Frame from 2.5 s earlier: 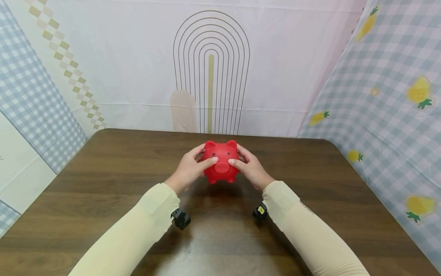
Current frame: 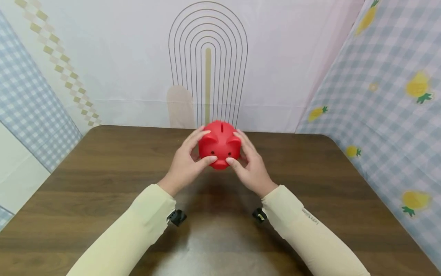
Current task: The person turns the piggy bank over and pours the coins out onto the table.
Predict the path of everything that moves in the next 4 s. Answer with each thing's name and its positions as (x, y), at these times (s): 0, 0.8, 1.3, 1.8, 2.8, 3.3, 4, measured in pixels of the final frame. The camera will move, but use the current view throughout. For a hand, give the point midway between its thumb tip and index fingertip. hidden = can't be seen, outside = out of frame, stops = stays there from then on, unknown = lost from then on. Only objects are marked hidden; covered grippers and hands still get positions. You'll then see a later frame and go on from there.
red piggy bank: (220, 145) (217, 158) (218, 153) (218, 161) (219, 150) (217, 157) (217, 156)

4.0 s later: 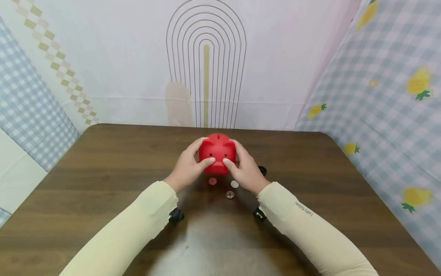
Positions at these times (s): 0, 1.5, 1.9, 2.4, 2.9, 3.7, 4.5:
red piggy bank: (217, 153) (217, 151) (217, 160) (218, 157) (222, 143) (218, 149) (218, 153)

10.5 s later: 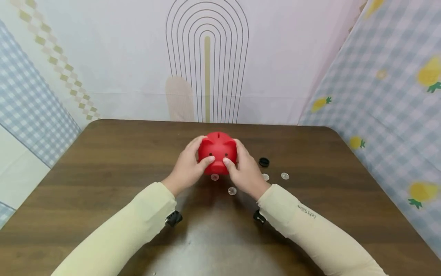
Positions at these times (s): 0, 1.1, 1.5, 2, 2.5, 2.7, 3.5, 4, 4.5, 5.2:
red piggy bank: (217, 153) (224, 137) (216, 153) (218, 153) (225, 143) (219, 157) (220, 150) (219, 151) (222, 141) (225, 140)

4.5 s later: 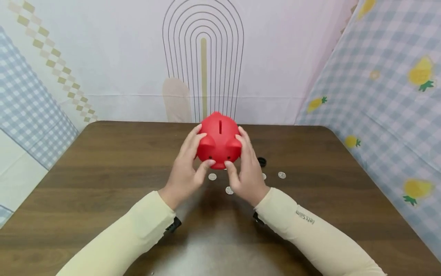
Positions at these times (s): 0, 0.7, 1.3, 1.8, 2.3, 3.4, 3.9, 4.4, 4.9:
red piggy bank: (218, 141) (221, 141) (220, 147) (226, 138) (218, 148) (216, 151) (209, 152) (202, 151) (196, 152)
left hand: (213, 145) (216, 146) (217, 149) (218, 145) (215, 145) (212, 146) (206, 148) (198, 147) (192, 147)
right hand: (228, 146) (228, 145) (229, 149) (231, 146) (227, 146) (225, 147) (219, 149) (212, 148) (205, 149)

